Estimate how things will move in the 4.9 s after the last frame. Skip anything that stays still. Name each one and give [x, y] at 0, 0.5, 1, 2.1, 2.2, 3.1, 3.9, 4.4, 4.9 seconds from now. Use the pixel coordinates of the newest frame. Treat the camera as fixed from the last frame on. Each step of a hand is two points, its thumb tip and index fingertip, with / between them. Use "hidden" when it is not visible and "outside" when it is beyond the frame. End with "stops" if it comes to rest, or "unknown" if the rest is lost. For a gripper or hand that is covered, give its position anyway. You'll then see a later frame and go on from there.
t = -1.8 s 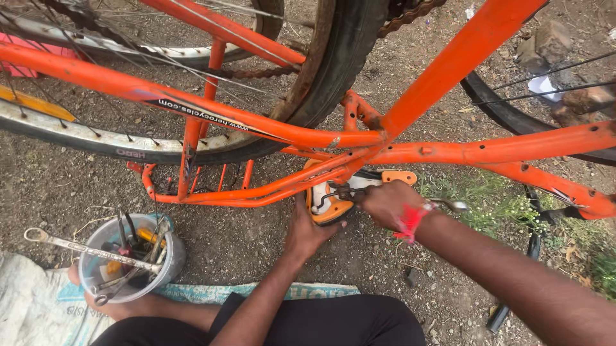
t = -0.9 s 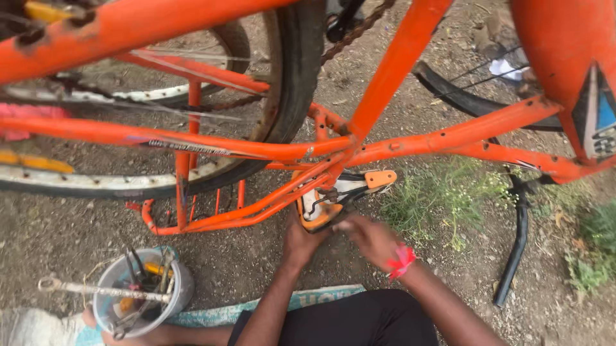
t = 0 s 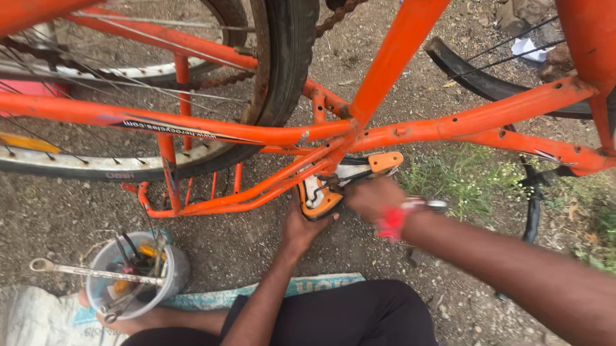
metal ring spanner: [393, 196] [356, 222] [356, 219] [361, 219] [366, 219] [346, 204] [284, 293] [368, 235] [365, 206]
right hand: [364, 206]/[357, 203] [300, 223]/[289, 214] [351, 217]/[349, 217] [357, 225]/[351, 212] [356, 222]/[352, 216] [331, 212]/[336, 196] [301, 270]/[301, 265] [367, 237]/[359, 224] [366, 209]/[366, 204]

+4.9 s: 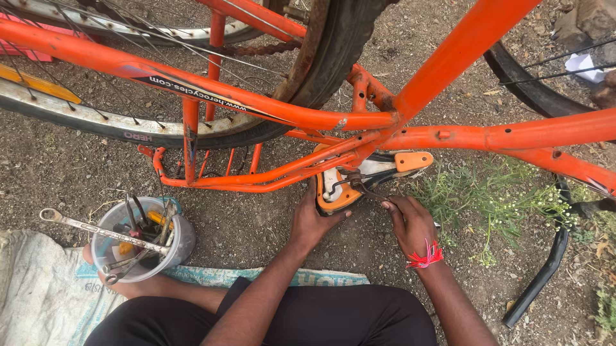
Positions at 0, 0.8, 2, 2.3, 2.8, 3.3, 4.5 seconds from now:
metal ring spanner: [387, 204] [286, 191] [388, 214] [388, 207] [409, 175] [259, 225] [340, 264]
left hand: [350, 215]/[322, 176] [347, 205]/[332, 185] [355, 212]/[321, 170] [353, 212]/[318, 171] [353, 213]/[324, 171] [343, 212]/[322, 183] [317, 179]/[325, 187]
right hand: [388, 207]/[389, 201] [330, 216]/[324, 207] [388, 215]/[385, 206] [392, 206]/[390, 197] [406, 190]/[399, 181] [332, 221]/[332, 211] [359, 178]/[360, 193]

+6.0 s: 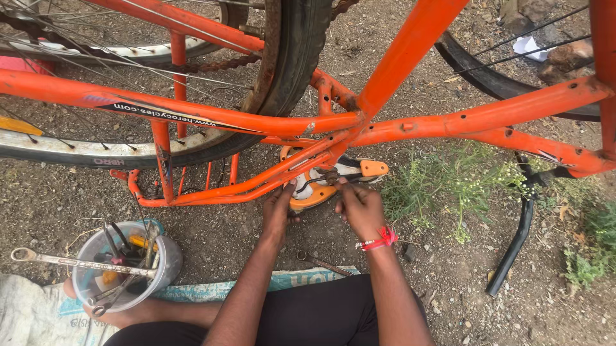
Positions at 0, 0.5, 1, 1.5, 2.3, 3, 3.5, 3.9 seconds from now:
right hand: [341, 183]/[332, 189] [352, 174]/[336, 186] [339, 184]/[332, 191] [342, 176]/[336, 187] [322, 182]/[335, 187] [327, 188]/[331, 187] [326, 187]/[334, 184] [330, 181]/[334, 190]

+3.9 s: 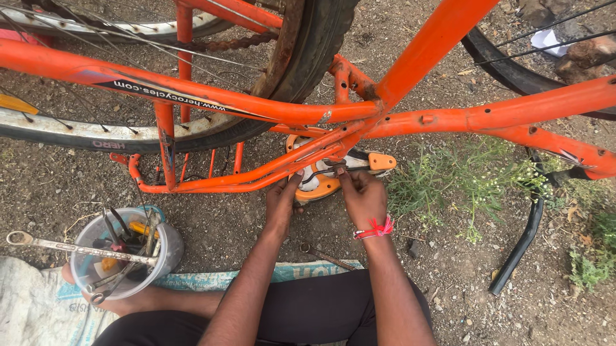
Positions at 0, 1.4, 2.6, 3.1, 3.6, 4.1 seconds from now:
right hand: [340, 172]/[342, 182] [331, 174]/[345, 180] [376, 166]/[364, 162] [371, 163]/[360, 173] [340, 177]/[346, 165] [346, 169]/[346, 164]

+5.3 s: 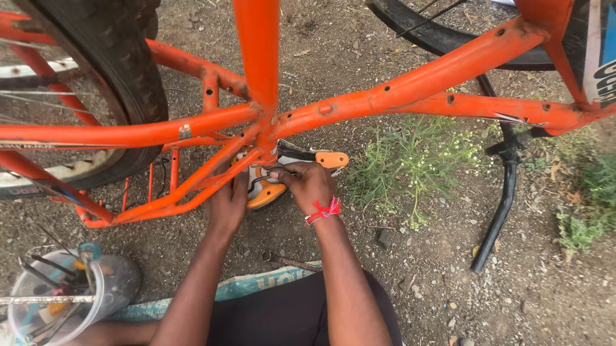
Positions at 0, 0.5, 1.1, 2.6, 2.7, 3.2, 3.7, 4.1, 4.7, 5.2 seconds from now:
left hand: [242, 171]/[232, 155] [248, 142]/[244, 131] [247, 141]/[245, 135] [241, 143]/[243, 142] [241, 143]/[243, 141] [240, 142]/[244, 143] [240, 141]/[245, 143] [240, 140]/[245, 144] [237, 143]/[242, 148] [236, 134]/[243, 141]
right hand: [273, 177]/[277, 172] [277, 185]/[278, 174] [277, 186]/[278, 181] [277, 183]/[280, 180] [278, 183]/[280, 179] [272, 180]/[283, 143] [274, 184]/[274, 151] [272, 180]/[273, 146] [274, 179]/[272, 156] [272, 183]/[271, 154]

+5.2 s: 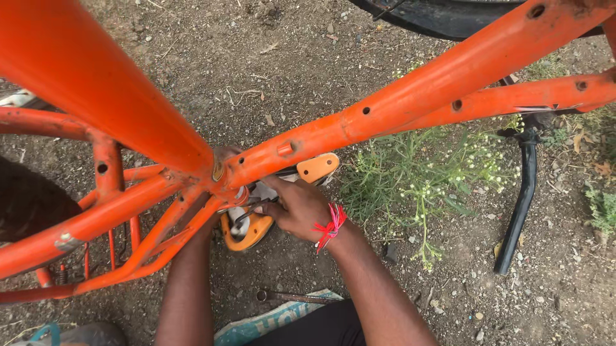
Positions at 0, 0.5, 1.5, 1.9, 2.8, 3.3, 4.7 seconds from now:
orange and white bicycle saddle: [269, 197] [267, 194] [270, 205] [273, 203] [220, 315] [214, 316] [218, 308]
left hand: [213, 154]/[225, 158] [212, 151]/[226, 157] [190, 217]/[194, 204] [209, 259]/[226, 250] [174, 280]/[193, 270] [159, 270]/[174, 260] [169, 266]/[174, 264]
right hand: [261, 212]/[255, 175] [262, 209]/[255, 173] [267, 202]/[264, 198] [264, 222]/[271, 215] [223, 306]/[226, 303] [215, 285]/[221, 281] [214, 281]/[218, 276]

